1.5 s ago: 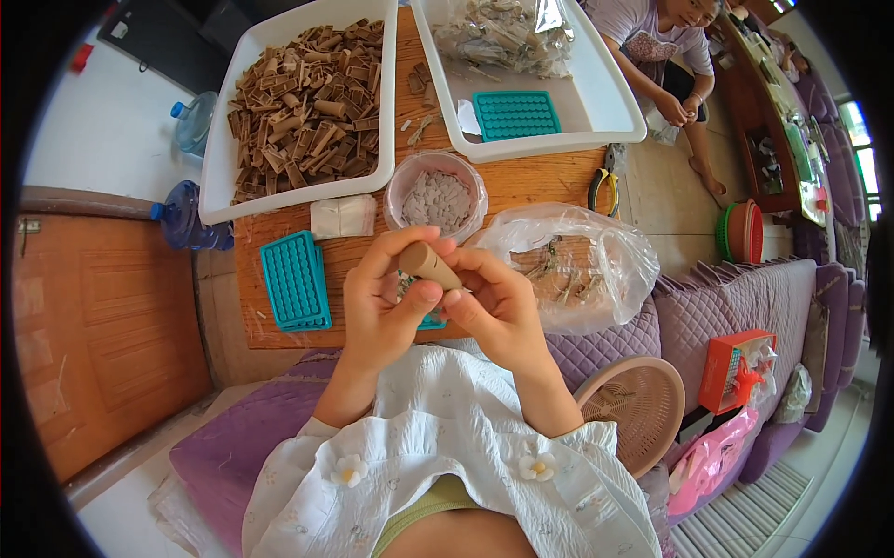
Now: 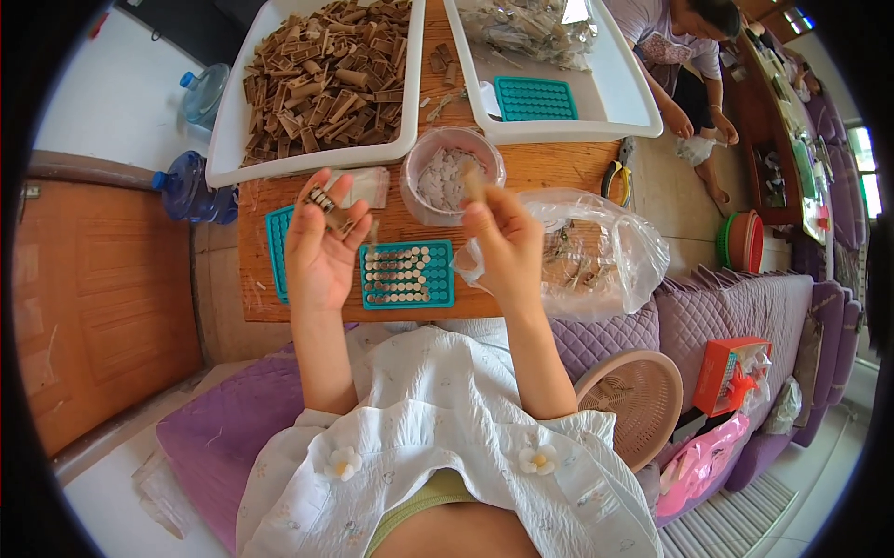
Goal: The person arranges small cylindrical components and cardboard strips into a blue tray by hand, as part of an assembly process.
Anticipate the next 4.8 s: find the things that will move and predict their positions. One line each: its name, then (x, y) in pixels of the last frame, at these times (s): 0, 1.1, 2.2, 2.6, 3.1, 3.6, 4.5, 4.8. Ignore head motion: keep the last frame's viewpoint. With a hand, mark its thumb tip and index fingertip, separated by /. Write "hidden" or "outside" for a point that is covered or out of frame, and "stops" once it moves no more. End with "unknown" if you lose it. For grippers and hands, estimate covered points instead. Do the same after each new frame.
brown cork-shaped battery shell half: (328, 208) (392, 271) (422, 270) (393, 259) (397, 276) (321, 231) hidden hidden
wire light bundle with small circuit board: hidden (377, 307) (402, 306) (394, 295) (401, 286) (592, 281) hidden hidden
left hand: (305, 208)/(323, 175) (397, 278)/(404, 258) (425, 251)/(436, 250) (395, 253)/(400, 235) (403, 300)/(400, 261) (321, 229)/(307, 214) (351, 220)/(351, 207) (351, 218)/(351, 200)
right hand: (471, 203)/(463, 196) (404, 280)/(403, 260) (435, 260)/(435, 243) (435, 279)/(432, 262) (408, 294)/(410, 284) (592, 288)/(596, 289) (677, 390)/(682, 383) (620, 426)/(626, 419)

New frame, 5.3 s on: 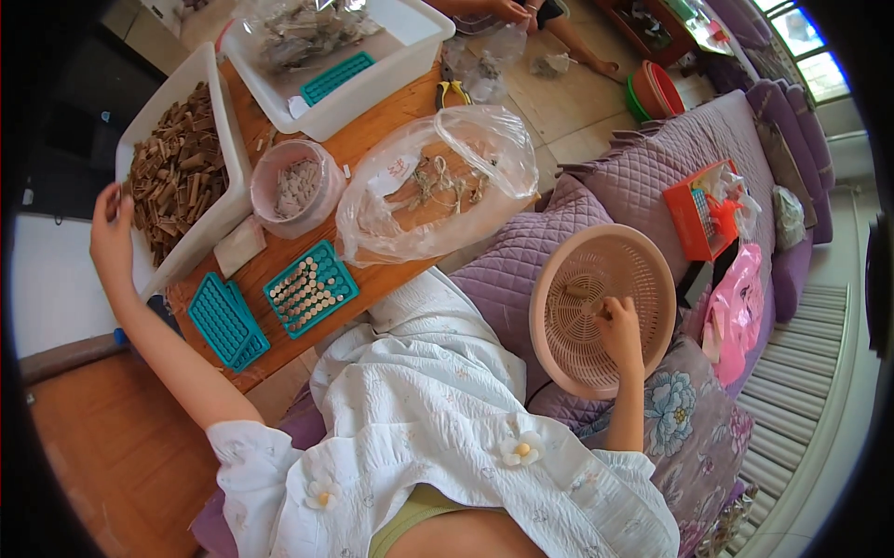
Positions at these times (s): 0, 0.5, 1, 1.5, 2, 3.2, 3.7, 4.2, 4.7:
brown cork-shaped battery shell half: (603, 310) (512, 254) (403, 295) (361, 306) (354, 326) (339, 333) (328, 331) (305, 306) (261, 275)
brown cork-shaped cover half: (603, 310) (512, 248) (402, 290) (362, 302) (360, 323) (346, 329) (334, 323) (310, 300) (262, 269)
wire light bundle with small circuit board: hidden hidden hidden (268, 340) (292, 332) (272, 359) (274, 379) (255, 356) (224, 314)
left hand: (129, 196)/(121, 184) (474, 326)/(444, 254) (392, 307)/(376, 282) (375, 313)/(348, 277) (365, 333)/(363, 311) (370, 343)/(329, 330) (353, 328)/(314, 332) (319, 316)/(285, 312) (246, 281)/(240, 264)
right hand: (606, 320)/(604, 304) (530, 262)/(496, 223) (427, 316)/(412, 262) (387, 313)/(363, 284) (362, 346)/(338, 316) (347, 352)/(332, 328) (336, 345)/(316, 327) (315, 319)/(295, 303) (261, 283)/(260, 263)

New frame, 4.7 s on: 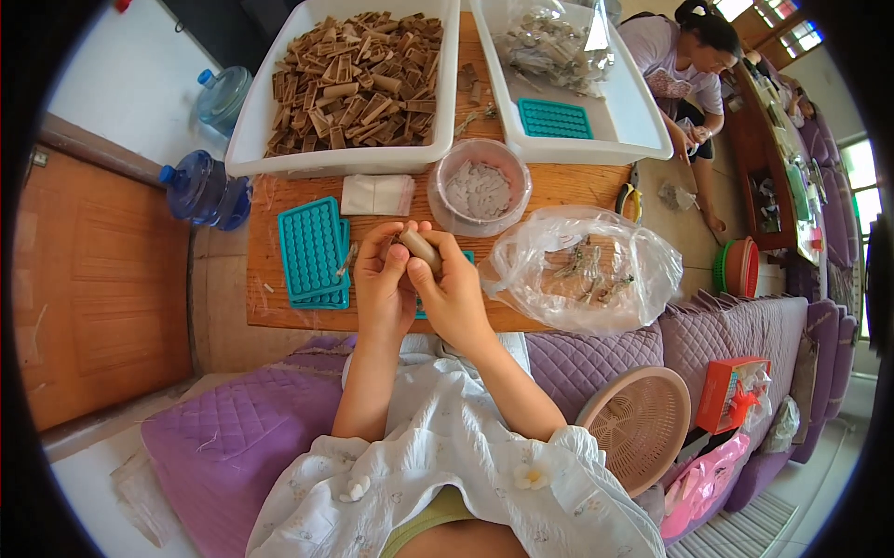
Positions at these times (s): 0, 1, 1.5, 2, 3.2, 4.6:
brown cork-shaped battery shell half: (416, 251) (430, 205) (439, 212) (409, 247) (422, 274) (435, 260)
brown cork-shaped cover half: (422, 247) (446, 200) (476, 188) (520, 223) (534, 276) (476, 265)
wire light bundle with small circuit board: (348, 259) (383, 208) (397, 185) (497, 259) hidden hidden
left hand: (400, 247)/(398, 224) (427, 204)/(429, 188) (421, 204)/(425, 186) (397, 236)/(400, 219) (415, 265)/(424, 242) (445, 265)/(440, 244)
right hand: (413, 259)/(419, 238) (446, 213)/(448, 199) (490, 195)/(464, 189) (536, 234)/(510, 223) (531, 283)/(525, 272) (448, 267)/(444, 265)

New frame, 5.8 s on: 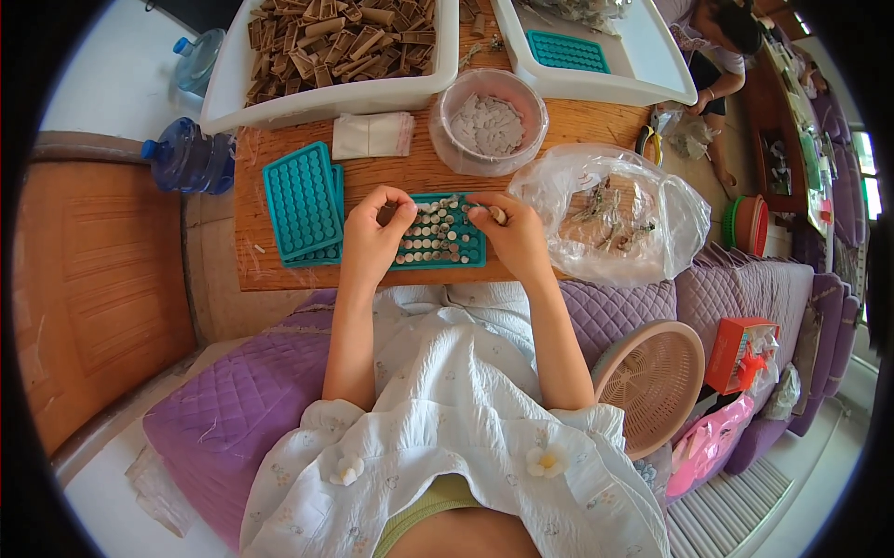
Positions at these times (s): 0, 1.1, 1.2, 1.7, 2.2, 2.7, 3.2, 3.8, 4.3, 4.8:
brown cork-shaped battery shell half: (390, 209) hidden hidden hidden hidden (577, 194) (544, 205) hidden hidden hidden
brown cork-shaped cover half: (496, 213) (582, 229) (571, 233) (625, 246) (678, 274) (673, 274) hidden hidden hidden hidden
wire light bundle with small circuit board: hidden hidden hidden (612, 252) (625, 235) (630, 222) hidden hidden hidden hidden
brown cork-shaped battery shell half: hidden hidden hidden hidden hidden hidden hidden hidden (560, 308) (498, 309)
brown cork-shaped cover half: hidden hidden hidden hidden hidden hidden hidden hidden (565, 306) (504, 307)
wire light bundle with small circuit board: hidden hidden hidden hidden hidden hidden hidden hidden (511, 264) (476, 238)
left hand: (413, 204)/(409, 208) (540, 158)/(550, 116) (572, 218)/(593, 179) (589, 260)/(583, 251) (620, 239)/(609, 231) (586, 173)/(610, 186) (570, 200)/(568, 186) (416, 35)/outside (541, 321)/(541, 285) (483, 312)/(497, 285)
right hand: (471, 212)/(473, 204) (607, 223)/(567, 220) (594, 224)/(557, 226) (635, 242)/(616, 236) (693, 278)/(681, 258) (691, 280)/(674, 255) (536, 255)/(572, 213) (631, 367)/(640, 352) (546, 317)/(566, 289) (492, 327)/(503, 293)

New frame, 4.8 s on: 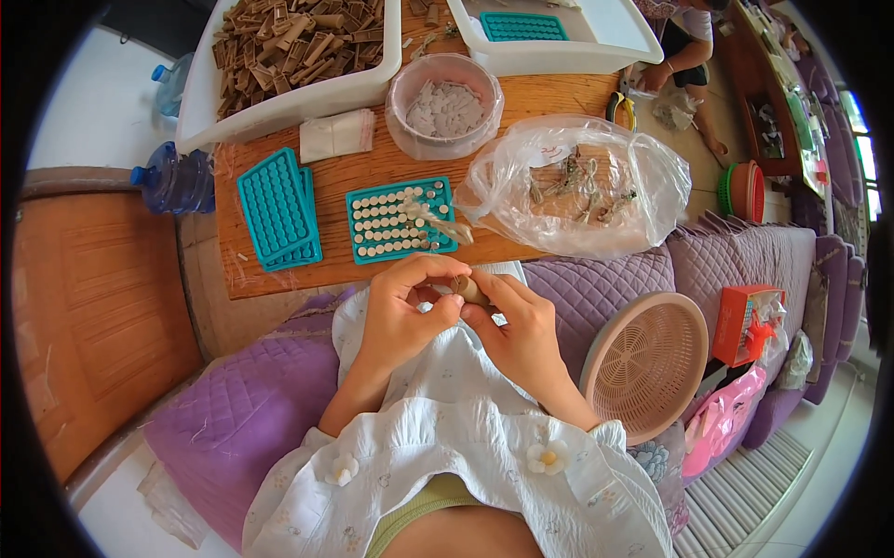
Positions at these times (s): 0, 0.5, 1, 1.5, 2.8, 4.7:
brown cork-shaped battery shell half: (467, 290) (467, 293) (457, 284) (425, 272) (369, 162) (382, 166)
brown cork-shaped cover half: (472, 287) (472, 292) (461, 282) (429, 270) (406, 144) (464, 103)
wire light bundle with small circuit board: (436, 220) (444, 230) (446, 229) (463, 238) (340, 100) (358, 109)
left hand: (451, 294)/(463, 265) (454, 303)/(467, 271) (438, 293)/(457, 265) (409, 277)/(426, 258) (376, 155)/(365, 135) (363, 146)/(366, 140)
right hand: (463, 309)/(470, 273) (468, 308)/(470, 273) (461, 294)/(460, 265) (430, 278)/(429, 258) (424, 151)/(386, 142) (461, 103)/(444, 85)

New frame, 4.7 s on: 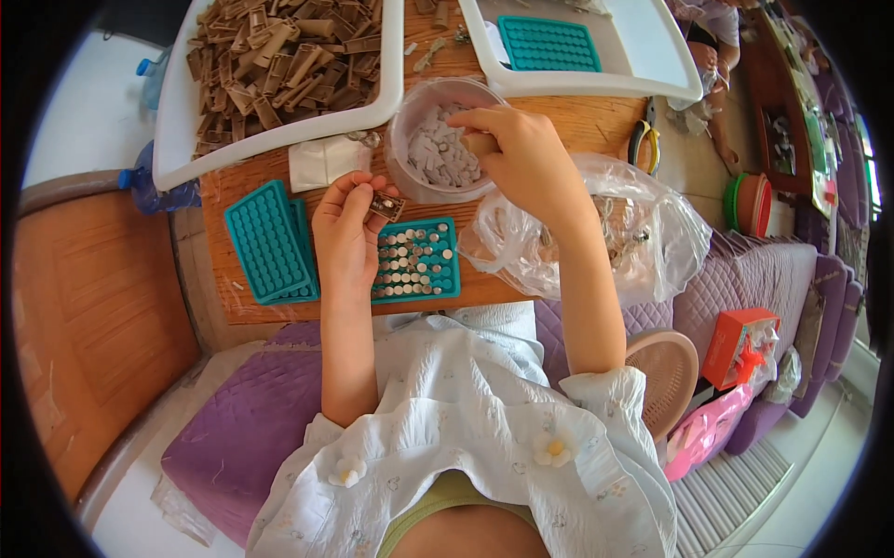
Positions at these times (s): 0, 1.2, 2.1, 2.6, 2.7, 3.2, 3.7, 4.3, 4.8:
brown cork-shaped battery shell half: (384, 206) (381, 225) (391, 257) (405, 244) (406, 242) (407, 234) (404, 263) (378, 240) (426, 212)
brown cork-shaped cover half: (479, 144) hidden (467, 311) (454, 272) (453, 268) (454, 263) (440, 287) (433, 260) (499, 237)
wire light bundle with small circuit board: (356, 139) (340, 151) (367, 188) (412, 181) (448, 197) (399, 169) (387, 191) (386, 162) (496, 92)
left hand: (363, 184)/(367, 176) (357, 207)/(358, 192) (377, 241)/(380, 228) (415, 239)/(415, 226) (421, 240)/(423, 227) (397, 227)/(399, 214) (392, 249)/(396, 237) (381, 243)/(379, 205) (424, 220)/(421, 191)
right hand: (476, 144)/(457, 119) (450, 143)/(458, 134) (466, 308)/(471, 303) (445, 264)/(443, 245) (443, 261)/(442, 240) (448, 253)/(445, 237) (425, 273)/(429, 258) (409, 241)/(410, 238) (480, 208)/(486, 203)

